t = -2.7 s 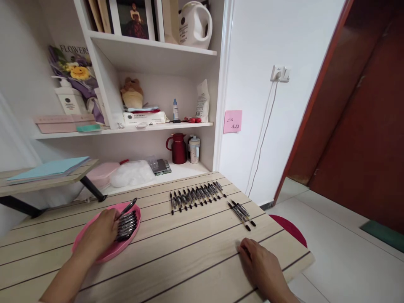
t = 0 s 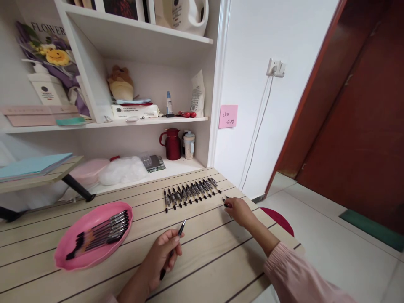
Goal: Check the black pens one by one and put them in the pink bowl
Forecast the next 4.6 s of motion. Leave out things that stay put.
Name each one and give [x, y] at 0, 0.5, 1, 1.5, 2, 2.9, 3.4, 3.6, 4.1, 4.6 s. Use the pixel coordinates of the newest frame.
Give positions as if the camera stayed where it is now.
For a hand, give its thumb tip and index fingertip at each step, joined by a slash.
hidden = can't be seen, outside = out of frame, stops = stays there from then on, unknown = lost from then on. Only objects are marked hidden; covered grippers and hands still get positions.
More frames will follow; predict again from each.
small silver pen nose cone: [184, 222] [184, 223] [185, 222] hidden hidden [183, 226] [196, 213] [208, 226] hidden hidden
right hand: [229, 209]/[227, 209] [226, 210]/[226, 208] [238, 207]/[238, 212] [182, 222]/[187, 230] [185, 222]/[186, 227] [185, 223]/[184, 224] [195, 214]/[196, 218] [208, 226]/[210, 234] [237, 221]/[238, 224] [236, 220]/[239, 223]

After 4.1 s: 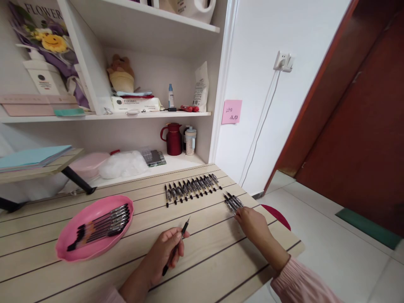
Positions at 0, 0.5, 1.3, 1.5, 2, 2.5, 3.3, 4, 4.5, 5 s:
black gel pen: [176, 247] [176, 247] [176, 247] [177, 247] [185, 233] [230, 211] stops
left hand: [184, 232]/[188, 235] [185, 232]/[189, 235] [184, 232]/[189, 235] [183, 232]/[188, 234] [181, 232]/[182, 224] [185, 236]/[188, 231] [187, 238]/[189, 233] stops
right hand: [238, 216]/[239, 220] [237, 216]/[239, 219] [237, 214]/[238, 220] [238, 215]/[239, 221] [197, 250]/[195, 257] [237, 221]/[237, 223] [238, 219]/[239, 220] [238, 219]/[239, 220] [236, 218]/[239, 220] [223, 237]/[226, 245]

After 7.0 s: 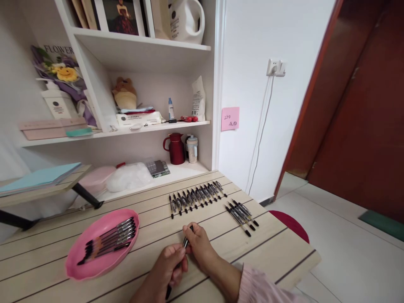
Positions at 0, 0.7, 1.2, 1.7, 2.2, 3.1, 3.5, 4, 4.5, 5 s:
black gel pen: [180, 259] [176, 267] [174, 264] [175, 264] [175, 265] [175, 265] [178, 269] [176, 272] [176, 270] [177, 268]
clear pen cap with black clip: [189, 235] [196, 218] [208, 214] [232, 201] [228, 211] [229, 218] stops
left hand: [188, 247]/[190, 255] [184, 250]/[187, 246] [182, 247]/[184, 243] [182, 247]/[184, 244] [183, 248]/[185, 245] [183, 247]/[186, 245] [188, 254]/[190, 254] [185, 250]/[188, 257] [185, 247]/[191, 255] [186, 247]/[189, 258]
right hand: [183, 225]/[187, 235] [198, 212]/[197, 217] [202, 219]/[204, 216] [230, 206]/[233, 200] [229, 220]/[230, 219] [234, 225]/[235, 225] [225, 224]/[227, 228] [188, 236]/[189, 241] [189, 235]/[189, 241] [191, 237]/[188, 233]

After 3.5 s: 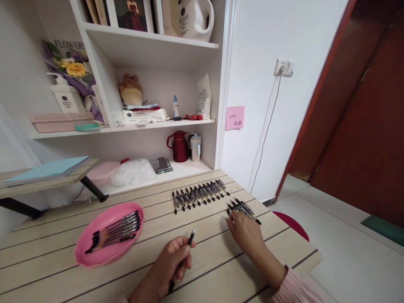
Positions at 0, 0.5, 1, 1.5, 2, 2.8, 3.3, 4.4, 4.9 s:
black gel pen: [182, 260] [181, 263] [181, 261] [182, 259] [181, 259] [182, 260] [182, 260] [234, 220] [234, 220]
small silver pen nose cone: [194, 231] [194, 230] [194, 229] [195, 229] [205, 220] hidden hidden hidden hidden
left hand: [192, 246]/[193, 247] [190, 242]/[192, 250] [189, 240]/[195, 248] [190, 240]/[193, 250] [190, 241]/[195, 248] [190, 241]/[196, 250] [191, 242]/[196, 251] [191, 241]/[194, 239] [192, 241]/[195, 240]
right hand: [228, 220]/[230, 224] [192, 229]/[193, 234] [194, 228]/[193, 234] [195, 230]/[192, 227] [206, 222]/[207, 221] [243, 223]/[242, 228] [241, 223]/[241, 225] [243, 231]/[244, 239] [244, 230]/[244, 236]

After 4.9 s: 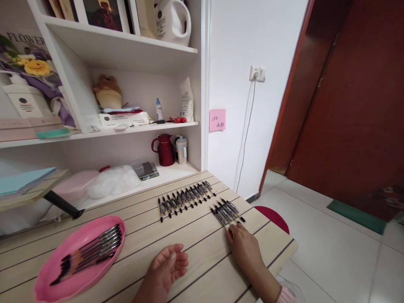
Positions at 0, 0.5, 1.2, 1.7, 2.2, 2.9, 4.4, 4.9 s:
black gel pen: [221, 221] [224, 220] [224, 222] [212, 223] stops
black gel pen: hidden hidden hidden hidden [110, 239] [168, 262] stops
clear pen cap with black clip: hidden hidden hidden hidden [116, 229] [175, 235] [210, 219] [211, 218]
right hand: [230, 231]/[230, 237] [232, 233]/[231, 233] [226, 242]/[227, 246] [207, 273]/[210, 277] [195, 274]/[203, 286] [175, 225]/[174, 238] [213, 226]/[215, 224] [216, 223]/[217, 226]

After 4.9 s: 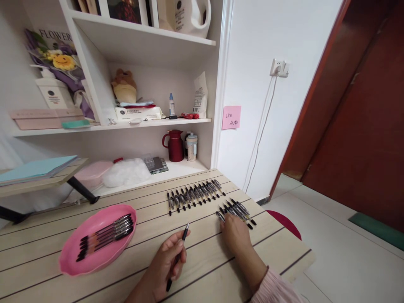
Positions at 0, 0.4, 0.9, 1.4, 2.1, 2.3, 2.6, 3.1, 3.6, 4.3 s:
black gel pen: [177, 257] [178, 257] [179, 261] [179, 259] [178, 260] [180, 259] [180, 261] [180, 261] [180, 260] [183, 246]
small silver pen nose cone: [187, 226] [187, 227] hidden hidden [189, 228] [193, 224] [207, 217] hidden hidden hidden
left hand: [187, 242]/[188, 232] [185, 242]/[188, 233] [187, 243]/[188, 249] [185, 239]/[191, 246] [184, 239]/[188, 248] [186, 242]/[190, 248] [186, 243]/[192, 247] [187, 243]/[193, 245] [187, 244]/[193, 249] [183, 240]/[182, 234]
right hand: [225, 222]/[226, 225] [225, 222]/[226, 222] [188, 225]/[190, 234] [191, 224]/[186, 229] [190, 227]/[189, 231] [195, 222]/[191, 224] [207, 217]/[208, 216] [235, 227]/[233, 229] [229, 227]/[229, 231] [192, 270]/[192, 275]

